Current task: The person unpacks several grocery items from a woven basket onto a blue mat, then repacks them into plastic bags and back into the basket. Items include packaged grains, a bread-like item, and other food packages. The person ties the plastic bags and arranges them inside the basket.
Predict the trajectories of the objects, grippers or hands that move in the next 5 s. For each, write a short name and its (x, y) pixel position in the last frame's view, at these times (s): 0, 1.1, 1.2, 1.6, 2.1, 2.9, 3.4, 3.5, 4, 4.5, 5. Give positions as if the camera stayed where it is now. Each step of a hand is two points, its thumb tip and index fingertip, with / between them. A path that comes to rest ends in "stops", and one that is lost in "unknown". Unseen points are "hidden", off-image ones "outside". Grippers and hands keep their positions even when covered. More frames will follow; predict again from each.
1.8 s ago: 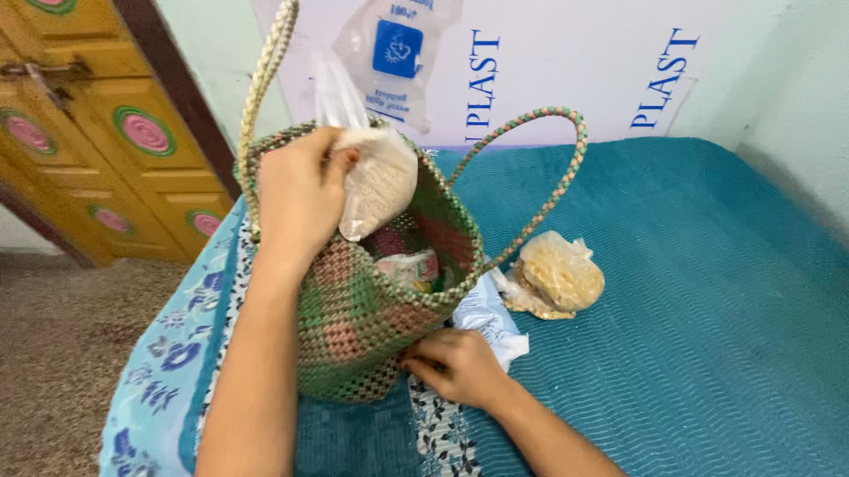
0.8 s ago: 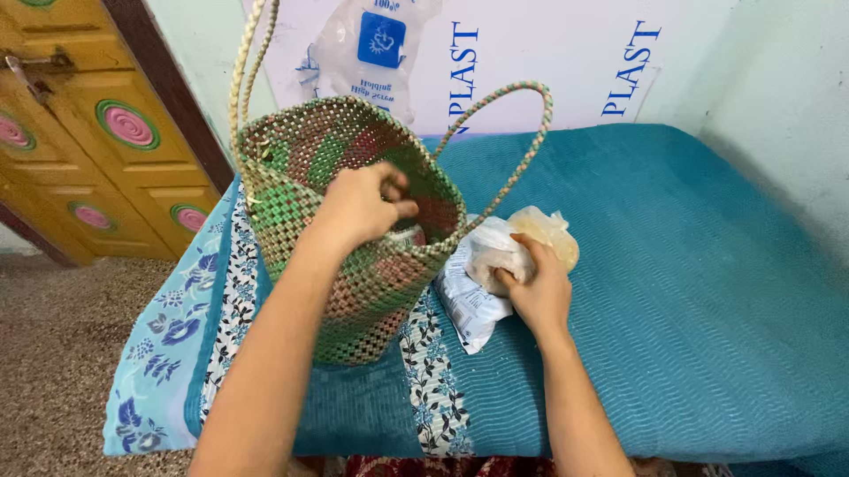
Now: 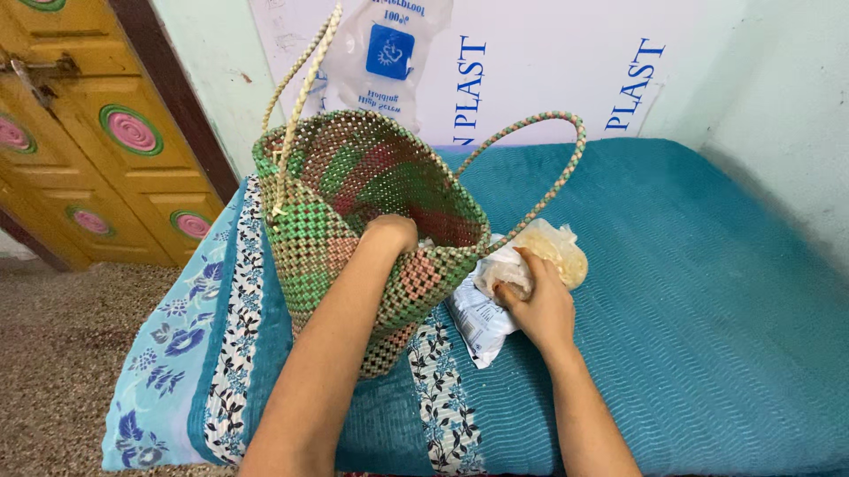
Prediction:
knotted bag of whitish grain: (504, 272) (511, 277) (518, 282) (511, 283) (504, 284) stops
tan flour packet with orange stripe: hidden (340, 134) (328, 124) (643, 329) (565, 259) (554, 245) (576, 267) stops
small red and white packet: (412, 251) (412, 251) (412, 251) (412, 251) (412, 251) (412, 251) (418, 240) (414, 226) (591, 267) (586, 250) (580, 246)
left hand: (405, 247)/(400, 240) (294, 83)/(307, 85) (322, 99)/(336, 96) (562, 255)/(565, 243) (447, 209)/(442, 191) (390, 223)/(371, 198) (401, 258)/(391, 243) (392, 242)/(382, 224) (550, 287)/(550, 239) (394, 191)/(381, 173) (353, 229)/(342, 224)
right hand: (498, 289)/(521, 249) (510, 276)/(543, 246) (522, 276)/(559, 254) (524, 317)/(585, 298) (544, 277)/(582, 261) (499, 285)/(521, 266) (500, 286)/(518, 268) (500, 283)/(518, 265) (522, 345)/(585, 314) (537, 282)/(578, 254) (527, 279)/(571, 249)

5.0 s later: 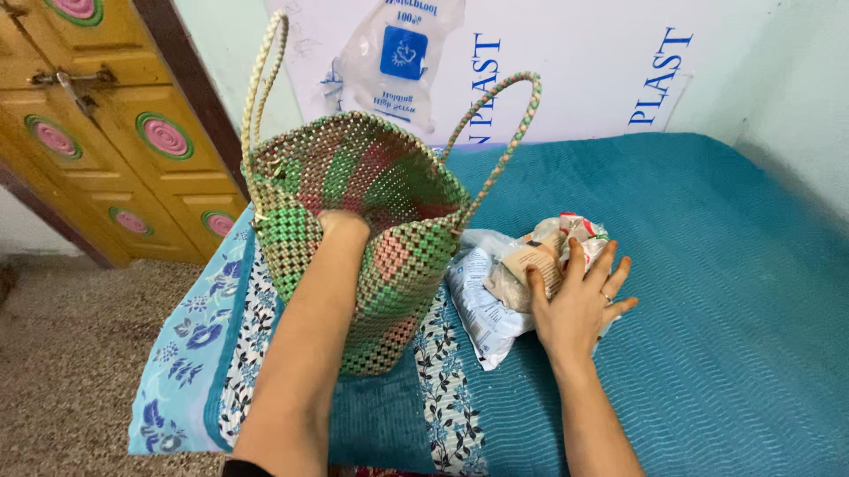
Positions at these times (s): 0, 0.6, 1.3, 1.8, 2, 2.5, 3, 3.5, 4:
small red and white packet: (578, 238) (583, 250) (605, 263) (631, 278) stops
round bag of pale yellow lentils: hidden (353, 143) (609, 272) (516, 243) stops
light blue salt packet: hidden hidden hidden hidden hidden hidden (394, 201) (406, 166) (676, 360)
left hand: (363, 224)/(353, 219) (321, 113)/(309, 110) (565, 243)/(574, 222) (403, 229)/(382, 225) (414, 227)/(389, 227) (413, 217)/(386, 218) (388, 200)/(372, 195) (369, 147)/(344, 158) (666, 288)/(635, 272)
right hand: (530, 274)/(576, 244) (541, 265)/(581, 250) (552, 283)/(620, 281) (495, 286)/(534, 241) (498, 287)/(536, 241) (500, 286)/(536, 243) (502, 286)/(539, 245) (504, 314)/(567, 289) (577, 294)/(564, 276)

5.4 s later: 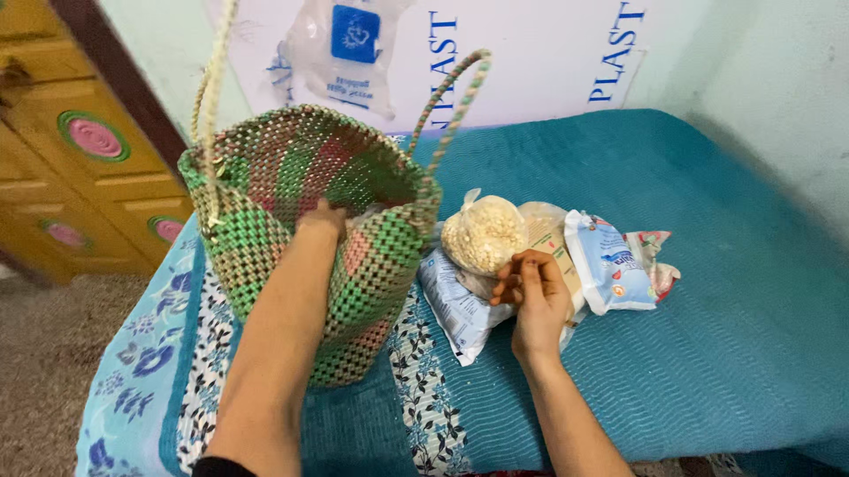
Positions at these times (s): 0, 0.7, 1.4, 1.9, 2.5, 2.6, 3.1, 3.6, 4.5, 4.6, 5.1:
green and pink woven basket: (312, 245) (312, 245) (325, 247) (303, 243) (294, 244) (280, 246) (299, 246) stops
round bag of pale yellow lentils: (484, 233) (484, 233) (484, 233) (484, 233) (487, 232) (483, 237) (475, 248) (467, 298) (432, 369) stops
small bag of orange lentils: hidden (268, 133) (578, 258) (597, 291) stops
left hand: (341, 227)/(338, 208) (251, 152)/(241, 132) (376, 214)/(361, 185) (289, 258)/(277, 269) (278, 261)/(258, 280) (254, 244)/(225, 256) (312, 280)/(239, 289) (496, 350)/(422, 266) (453, 430)/(441, 383) (452, 423)/(434, 385) (446, 413)/(422, 389)
right hand: (531, 260)/(518, 260) (505, 266)/(504, 255) (546, 255)/(605, 231) (373, 371)/(364, 329) (454, 280)/(470, 247) (466, 275)/(494, 229) (488, 276)/(504, 248) (485, 300)/(492, 263) (470, 342)/(462, 327) (471, 341)/(465, 329) (465, 371)/(446, 353)

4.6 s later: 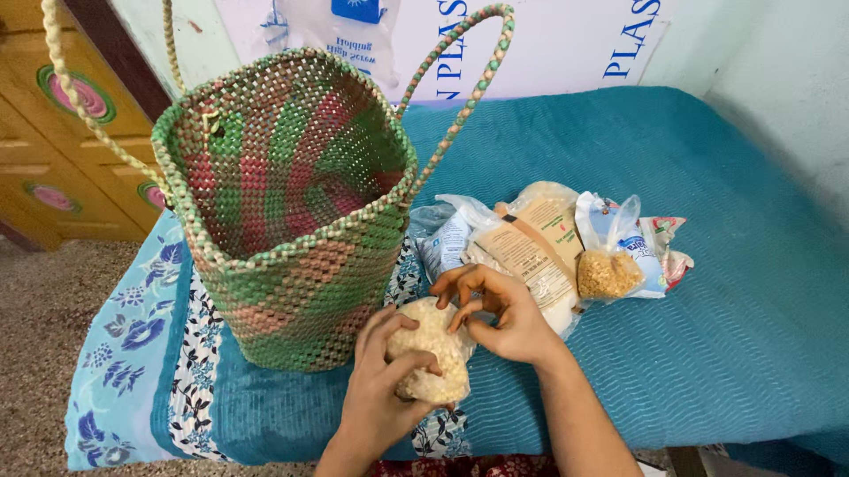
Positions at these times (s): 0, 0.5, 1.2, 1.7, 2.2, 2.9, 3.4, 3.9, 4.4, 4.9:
round bag of pale yellow lentils: (431, 352) (426, 351) (437, 336) (452, 352) (450, 354) (447, 352) (423, 369) (428, 369) (432, 369) (436, 369)
left hand: (450, 405)/(433, 366) (444, 395)/(419, 369) (438, 352)/(415, 321) (428, 321)/(424, 311) (423, 317)/(420, 314) (423, 326)/(430, 315) (409, 326)/(413, 312) (401, 334)/(404, 311) (410, 330)/(407, 325) (432, 341)/(416, 305)
right hand: (473, 322)/(466, 309) (465, 353)/(446, 334) (449, 308)/(449, 303) (452, 301)/(448, 289) (460, 317)/(460, 309) (460, 292)/(450, 274) (429, 328)/(416, 306) (436, 329)/(430, 312) (437, 334)/(440, 326) (435, 325)/(434, 319)

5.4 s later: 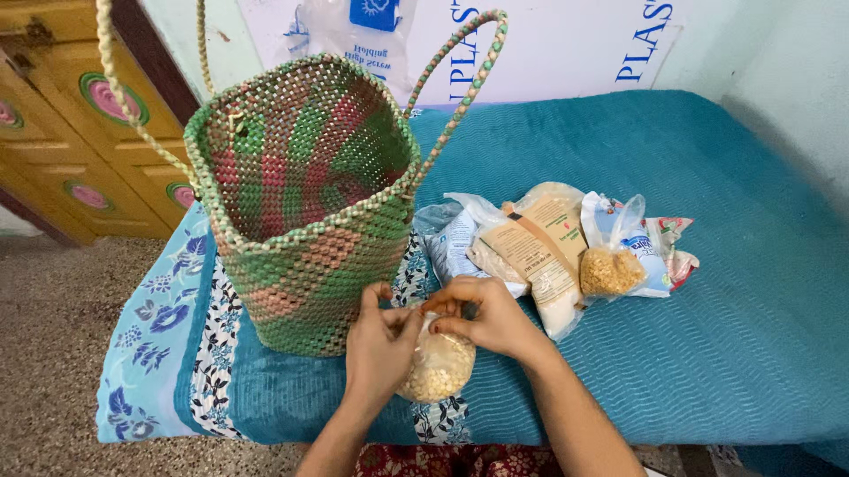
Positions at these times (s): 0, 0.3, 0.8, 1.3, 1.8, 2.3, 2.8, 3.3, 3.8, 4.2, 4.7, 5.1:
knotted bag of whitish grain: (490, 257) (490, 257) (490, 257) (490, 257) (490, 257) (495, 246) (499, 236) (484, 206) (589, 199) (574, 183) stops
round bag of pale yellow lentils: (435, 358) (436, 359) (434, 359) (442, 353) (434, 357) (434, 353) (428, 350) (423, 349) (442, 343) (445, 343) (446, 320) (454, 311)
small knotted bag of yellow pieces: hidden hidden hidden hidden hidden hidden hidden hidden (500, 220) (499, 211) (497, 198) (504, 233)
left hand: (417, 312)/(391, 293) (419, 316)/(390, 296) (417, 326)/(394, 301) (438, 335)/(425, 329) (415, 328)/(411, 324) (425, 335)/(421, 327) (415, 332)/(417, 327) (409, 331)/(406, 321) (434, 323)/(433, 316) (434, 323)/(433, 321) (431, 299)/(426, 298) (476, 238)/(471, 226)
right hand: (434, 332)/(428, 310) (434, 330)/(435, 319) (432, 332)/(428, 317) (437, 322)/(438, 320) (428, 326)/(428, 318) (452, 286)/(461, 246) (481, 237)/(503, 204) (527, 194)/(518, 179) (614, 172)/(618, 177) (503, 228)/(494, 209) (519, 178)/(521, 166) (514, 211)/(518, 189)

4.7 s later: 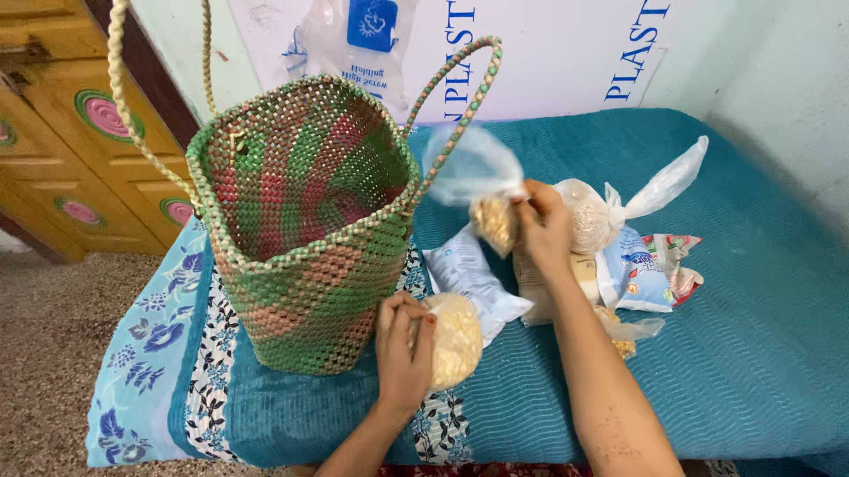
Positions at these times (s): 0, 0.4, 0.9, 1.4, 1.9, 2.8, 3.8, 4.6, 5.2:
small knotted bag of yellow pieces: (494, 219) (502, 253) (503, 260) (498, 270) (492, 271) (485, 276) (483, 278) (478, 286) (475, 287)
left hand: (430, 319)/(424, 318) (475, 258)/(469, 246) (480, 242)/(477, 226) (470, 239)/(469, 231) (476, 245)/(477, 230) (481, 246)/(471, 223) (456, 242)/(466, 242) (469, 250)/(466, 238) (460, 243)/(463, 238)
right hand: (514, 198)/(516, 186) (510, 230)/(513, 209) (498, 242)/(497, 230) (484, 244)/(491, 233) (497, 234)/(494, 229) (494, 227)/(495, 225) (480, 244)/(481, 238) (474, 248)/(480, 243) (473, 250)/(475, 238)

